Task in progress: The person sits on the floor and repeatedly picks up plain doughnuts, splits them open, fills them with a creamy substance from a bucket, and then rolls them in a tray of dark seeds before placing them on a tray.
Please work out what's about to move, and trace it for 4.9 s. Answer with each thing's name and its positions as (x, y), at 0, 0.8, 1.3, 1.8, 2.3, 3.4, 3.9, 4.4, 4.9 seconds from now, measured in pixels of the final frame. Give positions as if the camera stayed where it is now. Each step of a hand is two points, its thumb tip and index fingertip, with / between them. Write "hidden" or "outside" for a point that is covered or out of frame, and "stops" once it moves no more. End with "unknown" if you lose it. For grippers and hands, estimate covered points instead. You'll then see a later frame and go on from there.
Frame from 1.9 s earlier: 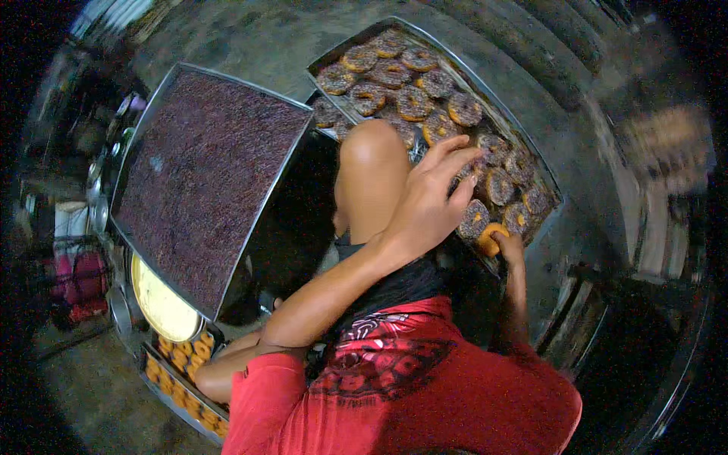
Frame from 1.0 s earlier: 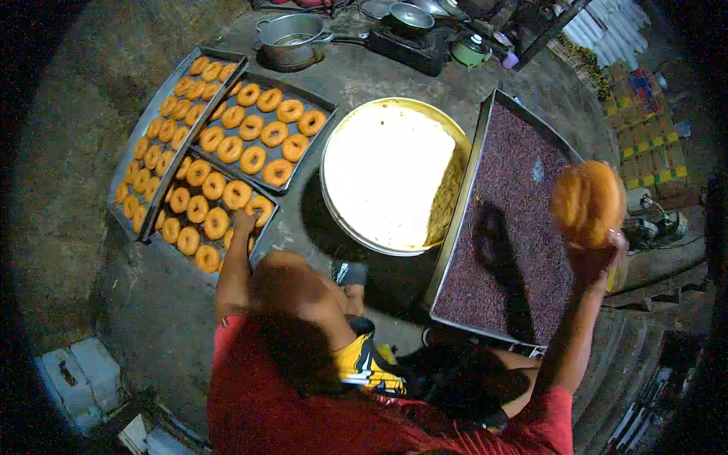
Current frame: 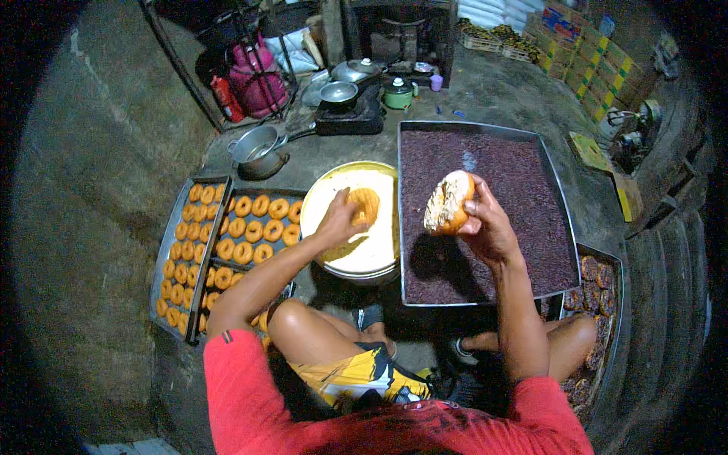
ring doughnut: (449, 202) (460, 194) (501, 215) (515, 218) (518, 218) (500, 230) (485, 234) (522, 210) (559, 208)
ring doughnut: (362, 206) (415, 202) (452, 208) (456, 212) (449, 212) (458, 223) (465, 237) (465, 221) (495, 206)
left hand: (363, 221)/(352, 205) (401, 209)/(405, 174) (446, 209)/(442, 183) (447, 207)/(444, 193) (429, 204)/(436, 193) (449, 230)/(437, 192) (466, 246)/(455, 212) (464, 236)/(455, 214) (483, 216)/(486, 209)
right hand: (466, 204)/(462, 176) (457, 225)/(472, 180) (507, 220)/(511, 195) (504, 238)/(529, 198) (515, 242)/(549, 205) (497, 257)/(515, 207) (486, 258)/(492, 215) (520, 222)/(522, 216) (572, 208)/(566, 215)

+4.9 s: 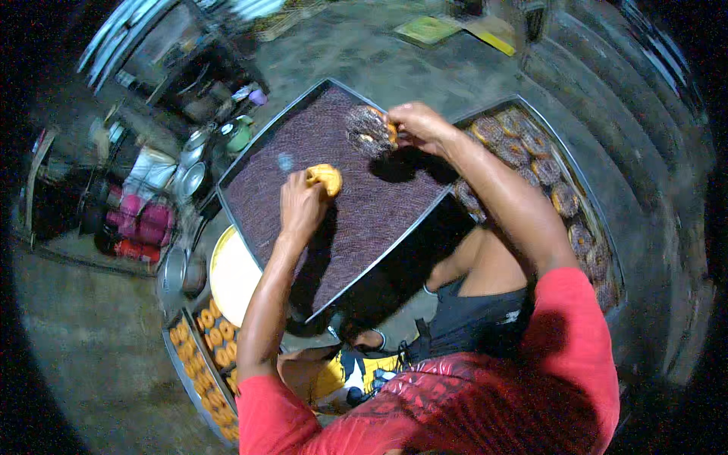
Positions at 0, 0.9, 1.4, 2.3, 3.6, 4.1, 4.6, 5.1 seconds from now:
ring doughnut: (371, 130) (556, 319) hidden hidden hidden hidden hidden hidden
ring doughnut: (323, 180) (315, 181) (347, 175) (199, 309) (292, 347) (292, 347) hidden hidden
metal tray of doughnuts: (199, 378) (199, 378) (199, 378) (199, 378) (217, 384) (231, 379) (163, 355) (228, 228)
left hand: (322, 195)/(320, 188) (309, 201)/(312, 187) (334, 198)/(339, 189) (196, 334)/(194, 323) (241, 358)/(238, 368) (261, 365)/(263, 366) (215, 431)/(213, 423) (199, 346)/(201, 337)
right hand: (384, 117)/(384, 128) (572, 322)/(566, 323) (598, 202)/(599, 197) (362, 108)/(363, 107) (304, 136)/(310, 129) (333, 126)/(336, 121) (207, 228)/(206, 221) (352, 119)/(351, 52)

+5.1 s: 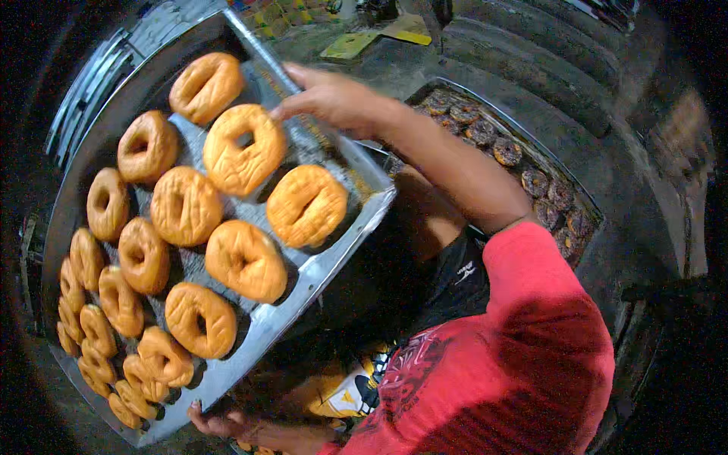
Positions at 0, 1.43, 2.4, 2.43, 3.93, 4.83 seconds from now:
metal tray of doughnuts: (193, 233) (505, 166) (446, 142) stops
ring doughnut: (307, 205) (307, 205) (374, 106) (364, 97) (188, 287) (216, 224)
ring doughnut: (243, 148) (243, 148) (355, 107) (344, 99) (214, 317) (234, 240)
left hand: (201, 379)/(202, 370) (483, 197)/(484, 204) (326, 241)/(324, 231) (325, 239)/(319, 226) (230, 320)/(204, 316) (214, 249)/(216, 231)
right hand: (266, 120)/(262, 77) (602, 228)/(612, 210) (413, 122)/(412, 95) (407, 118)/(405, 90) (186, 281)/(183, 269) (243, 233)/(210, 222)

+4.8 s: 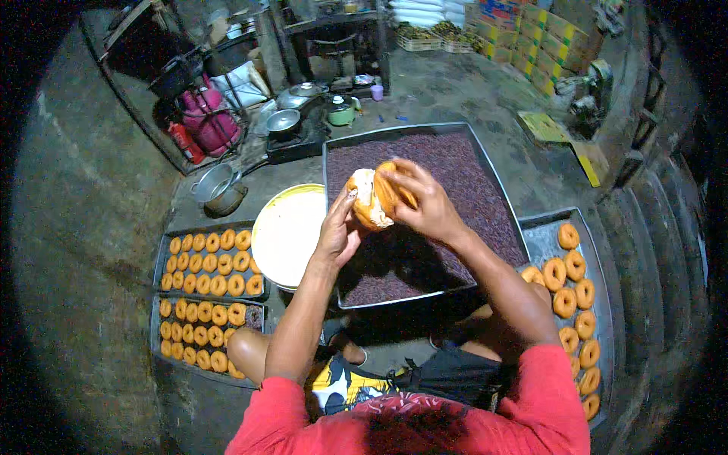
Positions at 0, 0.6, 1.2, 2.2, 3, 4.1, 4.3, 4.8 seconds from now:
ring doughnut: (390, 188) (463, 172) (542, 197) hidden (535, 242) stops
ring doughnut: (367, 199) (419, 197) (435, 206) (534, 207) (567, 229) (539, 234) stops
ring doughnut: (568, 235) (568, 235) (568, 235) (568, 235) hidden (561, 233) (593, 229) (598, 252)
left hand: (348, 190)/(359, 177) (419, 215)/(411, 183) (428, 221)/(436, 214) (467, 220)/(462, 211) (412, 303)/(415, 298) (354, 227)/(338, 212) (375, 258)/(346, 241) (392, 204)/(368, 192)
right hand: (391, 210)/(376, 173) (459, 178)/(459, 170) (552, 202)/(546, 200) (543, 203)/(534, 195) (581, 238)/(577, 230) (555, 233)/(567, 219) (571, 229)/(579, 219) (593, 251)/(598, 242)

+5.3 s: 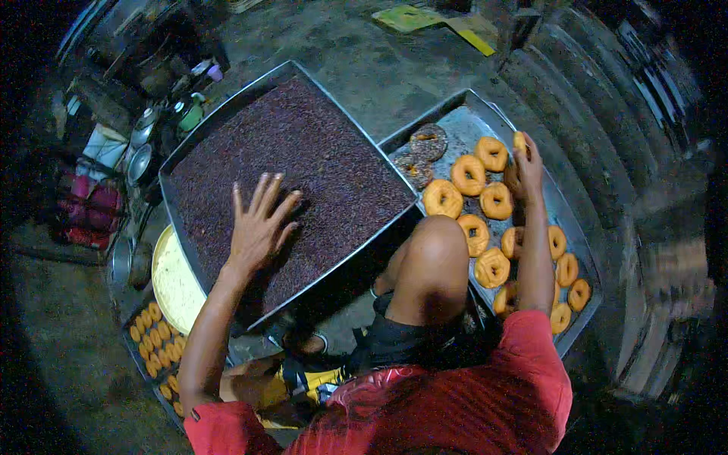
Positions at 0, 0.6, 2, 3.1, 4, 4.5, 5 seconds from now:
ring doughnut: (520, 144) (497, 127) (183, 270) (198, 244) (196, 222) (169, 261) (218, 188)
ring doughnut: (491, 154) hidden (176, 326) (184, 257) (172, 272) (171, 284) (178, 245)
left hand: (291, 225)/(298, 196) (273, 202)/(269, 179) (161, 324)/(166, 309) (165, 266)/(174, 241) (172, 270)/(174, 257) (170, 284)/(173, 266) (177, 252)/(183, 242)
right hand: (521, 148)/(527, 136) (479, 131)/(499, 113) (187, 262)/(183, 250) (210, 257)/(189, 238) (200, 217)/(194, 187) (185, 273)/(177, 253) (228, 183)/(233, 183)

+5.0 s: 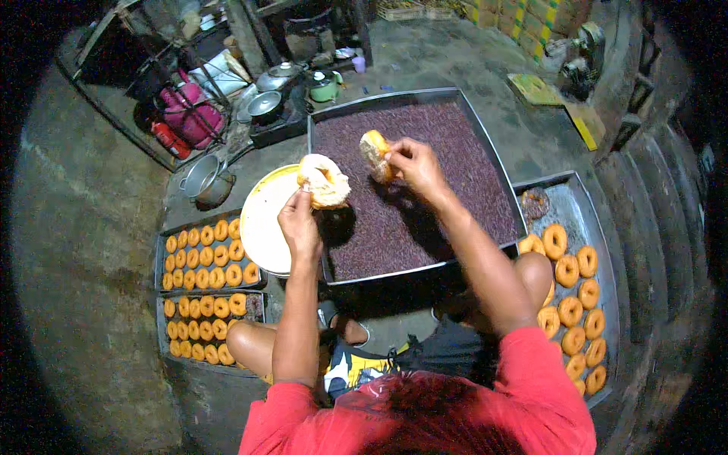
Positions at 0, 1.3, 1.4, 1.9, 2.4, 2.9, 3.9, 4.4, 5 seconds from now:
ring doughnut: (377, 156) (559, 197) stops
ring doughnut: (323, 181) (450, 173) (497, 177) (578, 226) (571, 220) stops
ring doughnut: (554, 240) (554, 240) (554, 240) (554, 240) (558, 238) (516, 198) (246, 243) (292, 204) (322, 167)
ring doughnut: (566, 271) (566, 271) (566, 271) (566, 271) (566, 271) (544, 182) (298, 238) (317, 154) (369, 157)
left hand: (311, 187)/(317, 183) (425, 162)/(426, 162) (477, 157)/(479, 160) (517, 160)/(515, 156) (436, 204)/(441, 195) (453, 184)/(464, 175) (244, 237)/(233, 226) (284, 196)/(289, 189) (314, 162)/(309, 156)
right hand: (387, 157)/(388, 160) (566, 184)/(563, 181) (551, 176)/(540, 170) (588, 226)/(585, 222) (557, 239)/(561, 244) (544, 183)/(542, 166) (301, 238)/(298, 226) (328, 154)/(327, 130) (371, 169)/(372, 162)

